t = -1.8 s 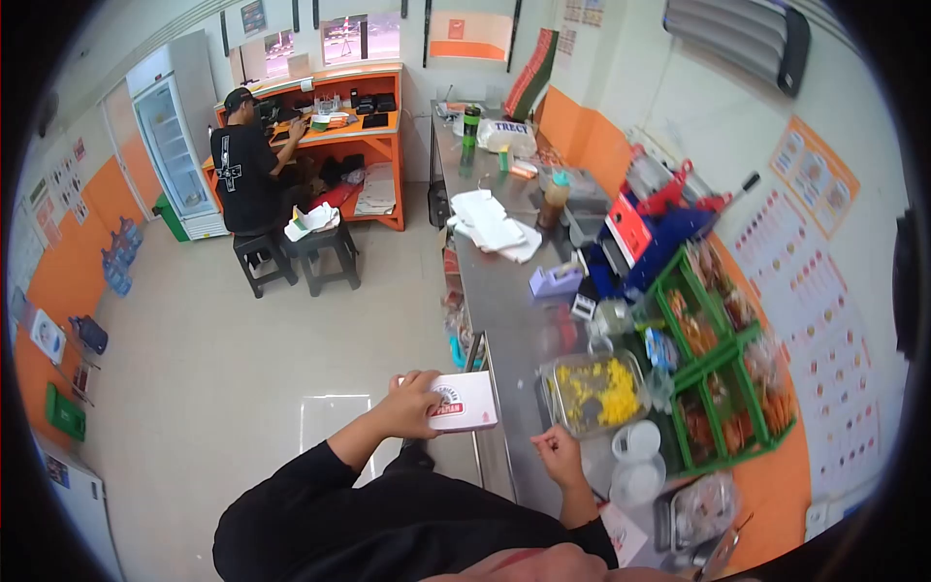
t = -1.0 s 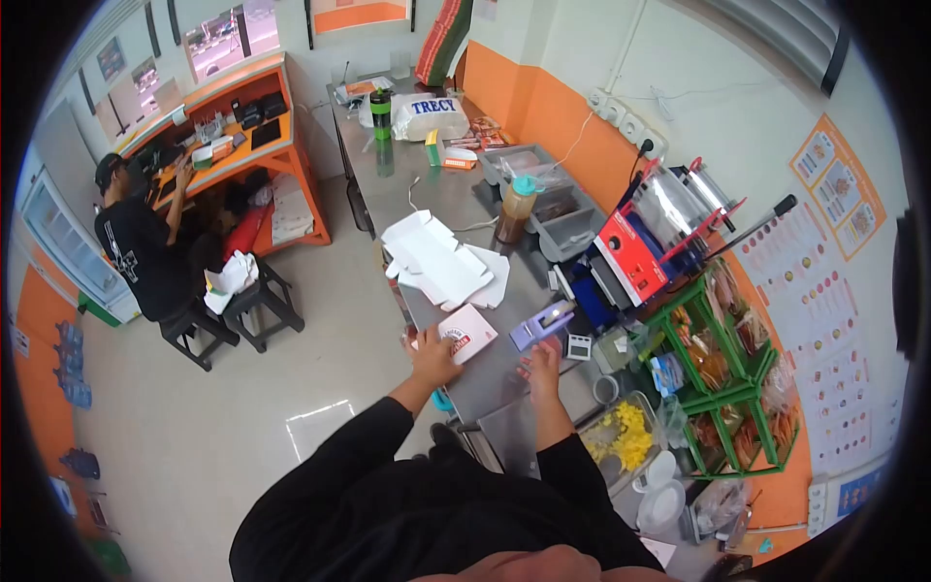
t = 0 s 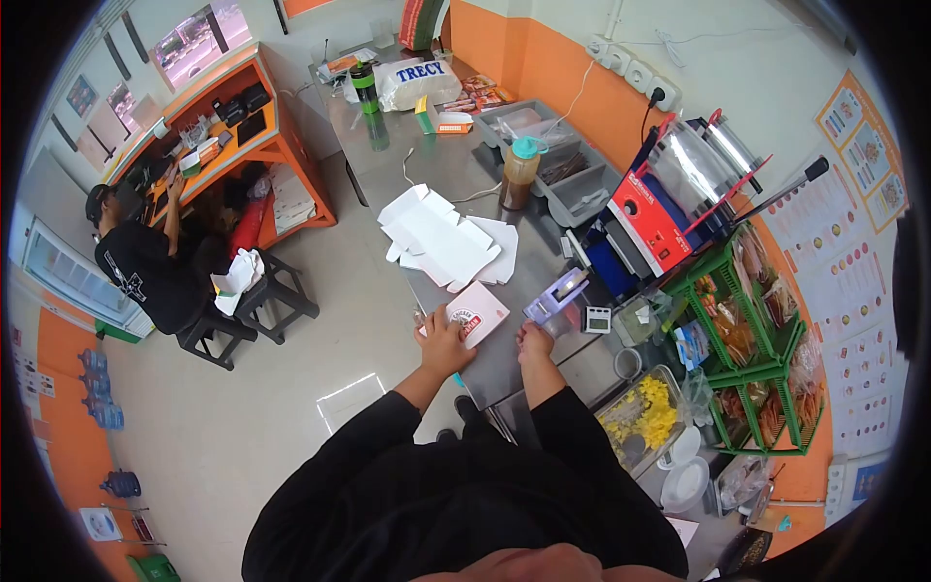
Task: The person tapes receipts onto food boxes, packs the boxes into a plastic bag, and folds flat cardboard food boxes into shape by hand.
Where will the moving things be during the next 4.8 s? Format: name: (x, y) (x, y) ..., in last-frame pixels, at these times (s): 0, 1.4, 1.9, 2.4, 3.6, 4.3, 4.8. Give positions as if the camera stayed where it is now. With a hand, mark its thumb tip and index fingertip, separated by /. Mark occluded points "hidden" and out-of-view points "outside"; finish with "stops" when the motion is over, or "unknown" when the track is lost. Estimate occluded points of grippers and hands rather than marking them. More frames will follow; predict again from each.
white and red food box: (470, 316) (471, 315) (477, 319) (496, 337) (492, 346) stops
white and red food box: (681, 530) (681, 530) (681, 530) (671, 536) (620, 446) (468, 326) (490, 316)
left hand: (472, 349)/(459, 338) (470, 352)/(460, 337) (474, 345)/(460, 330) (470, 360)/(471, 345) (395, 435)/(387, 417) (446, 379)/(443, 347) (480, 353)/(470, 336)
right hand: (525, 315)/(523, 319) (482, 341)/(487, 345) (525, 394)/(530, 389) (654, 548)/(671, 542) (625, 495)/(658, 448) (500, 351)/(482, 295) (550, 311)/(551, 312)

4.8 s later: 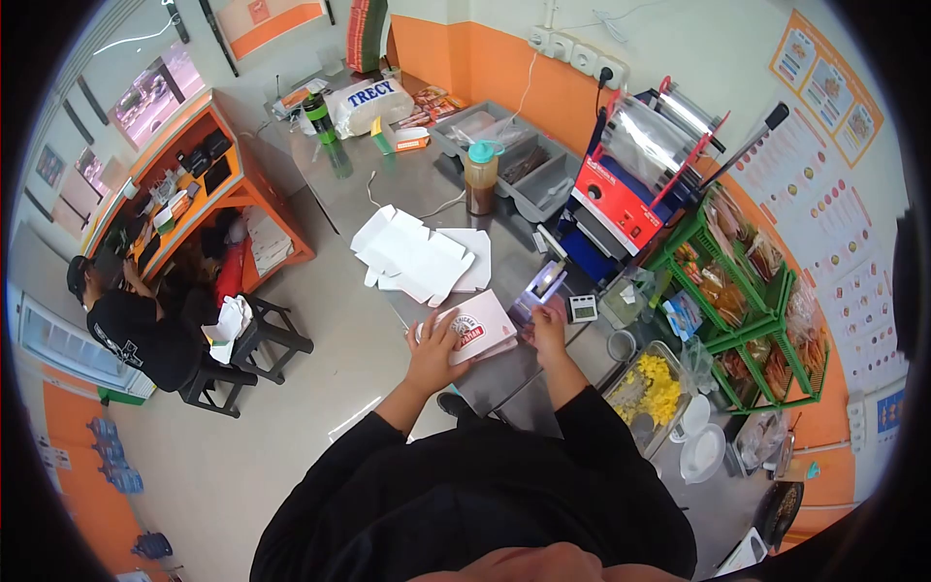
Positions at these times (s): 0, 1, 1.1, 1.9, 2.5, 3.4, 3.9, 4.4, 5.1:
white and red food box: (473, 324) (465, 327) (464, 326) (469, 326) (493, 337) (477, 337) (456, 338) (476, 330) (469, 331)
white paper receipt: (645, 475) (645, 475) (645, 475) (645, 475) (645, 475) (516, 385) (462, 336) stops
left hand: (469, 362)/(456, 347) (462, 364)/(449, 349) (463, 364)/(450, 349) (466, 363)/(453, 349) (463, 362)/(455, 350) (458, 369)/(456, 346) (461, 358)/(449, 324) (461, 358)/(459, 325) unknown
right hand: (533, 308)/(534, 309) (527, 320)/(529, 315) (524, 323)/(525, 316) (480, 349)/(501, 342) (545, 350)/(556, 347) (530, 381)/(526, 369) (473, 328)/(473, 313) (536, 303)/(538, 306) (521, 313)/(522, 314)

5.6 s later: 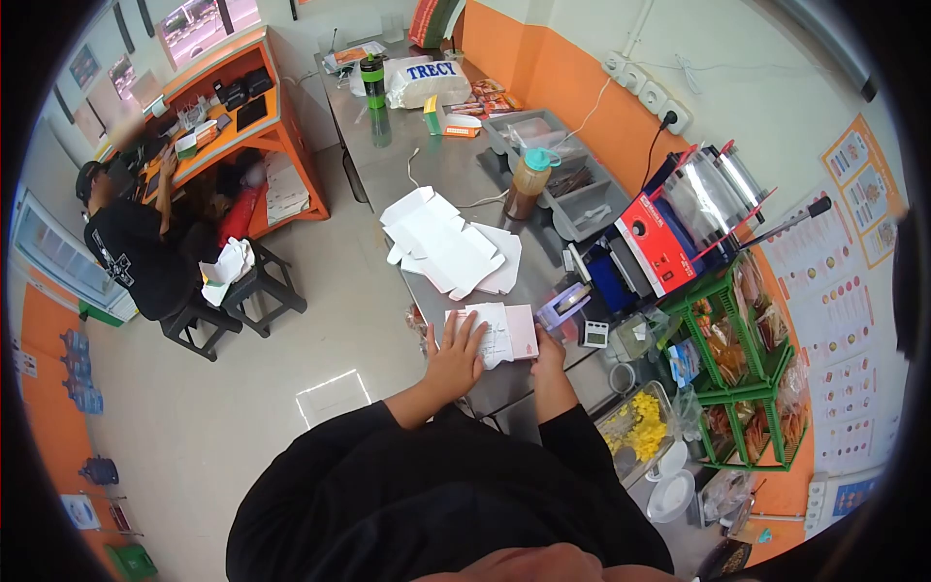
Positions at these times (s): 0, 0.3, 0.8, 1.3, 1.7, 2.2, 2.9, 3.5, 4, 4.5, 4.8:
right hand: (536, 325)/(533, 327) (536, 331)/(534, 333) (499, 302)/(503, 300) (484, 303)/(491, 303) (484, 305)/(489, 302) (485, 279)/(493, 282) (395, 381)/(385, 357) (379, 414)/(384, 410) (328, 305)/(337, 310) (291, 231)/(293, 234) (299, 130)/(306, 119)

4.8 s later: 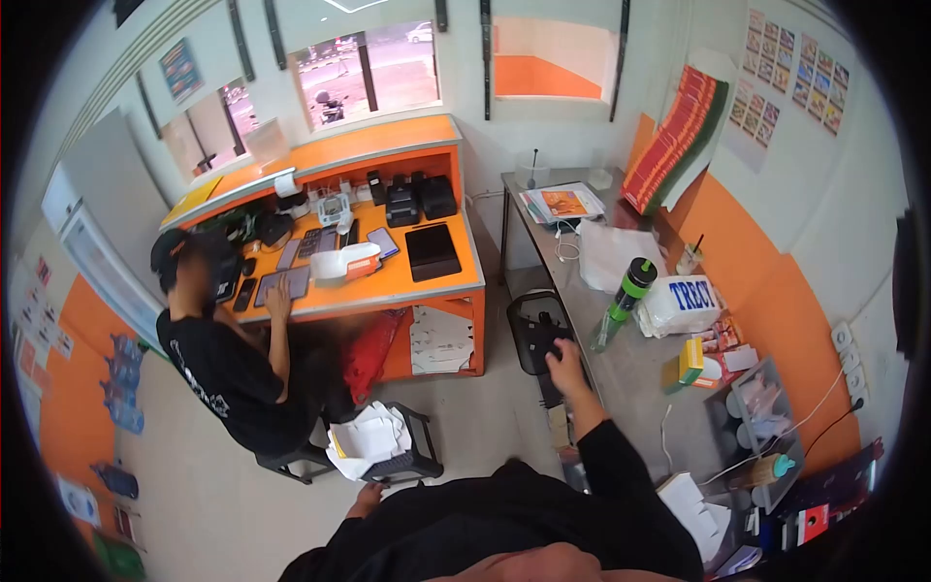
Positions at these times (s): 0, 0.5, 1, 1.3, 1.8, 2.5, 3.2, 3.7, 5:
clear plastic bag: (615, 256) (619, 246) (533, 218) (554, 367) (646, 484) (717, 566) outside outside outside
left hand: (385, 485)/(383, 485) (418, 434)/(419, 441) (432, 372)/(436, 376) (478, 351)/(490, 351) (570, 476)/(581, 481) (670, 511)/(671, 517) (712, 571)/(707, 576) outside outside
right hand: (548, 356)/(557, 340) (579, 273)/(585, 270) (536, 287)/(520, 276) (664, 361)/(610, 345) (701, 552)/(706, 517) outside outside/(747, 579) outside outside

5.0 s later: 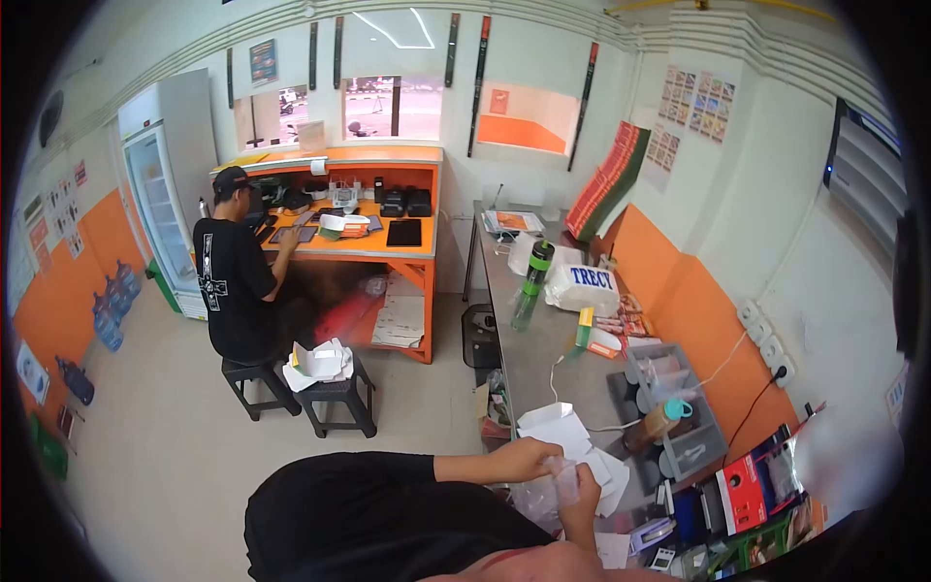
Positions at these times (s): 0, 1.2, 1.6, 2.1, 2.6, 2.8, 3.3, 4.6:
clear plastic bag: (547, 490) (539, 483) (522, 460) (543, 463) (517, 438) (558, 447) (566, 452) (563, 423)
left hand: (555, 469)/(553, 460) (546, 471)/(557, 466) (510, 416)/(510, 411) (515, 463)/(514, 454) (477, 398)/(483, 397) (505, 425)/(506, 422) (509, 421)/(507, 417) (528, 395)/(532, 389)
right hand: (559, 477)/(568, 477) (522, 490)/(539, 490) (547, 487)/(557, 496) (570, 472)/(578, 470) (564, 476)/(566, 469) (605, 468)/(614, 458) (625, 465)/(632, 460) (625, 386)/(637, 372)

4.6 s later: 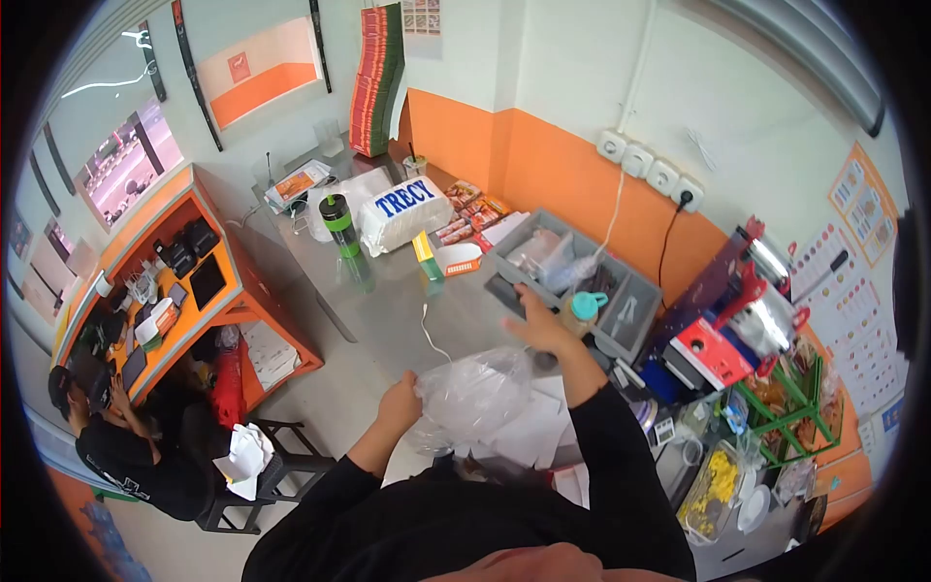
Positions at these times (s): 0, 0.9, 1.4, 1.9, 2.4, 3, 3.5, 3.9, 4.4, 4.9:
white and red food box: hidden hidden hidden hidden hidden (600, 482) (600, 482) (600, 482) (583, 482) (466, 412)
white and red food box: (572, 485) (572, 485) (572, 485) (572, 485) (572, 485) (588, 483) (575, 400) stops
white paper receipt: hidden hidden hidden hidden (602, 476) (580, 484) (574, 400) stops
clear plastic bag: (473, 396) (482, 395) (487, 401) (491, 405) (486, 418) (481, 416) (462, 413) (468, 417) (471, 415) (458, 440)
clear disposable plastic gloves: hidden (528, 243) (529, 249) (531, 222) (484, 432) hidden hidden hidden hidden hidden
left hand: (417, 395)/(416, 384) (430, 393)/(434, 380) (436, 399)/(437, 386) (452, 386)/(452, 384) (453, 385)/(457, 372) (439, 390)/(435, 374) (414, 388)/(415, 383) (425, 397)/(419, 394) (424, 395)/(426, 384) (429, 405)/(427, 387)
right hand: (513, 320)/(517, 295) (518, 256)/(522, 248) (533, 232)/(538, 232) (535, 245)/(539, 233) (506, 437)/(501, 436) (593, 511)/(590, 456) (571, 429)/(588, 376) (598, 468)/(593, 437) (586, 512)/(592, 461) (473, 434)/(483, 375)

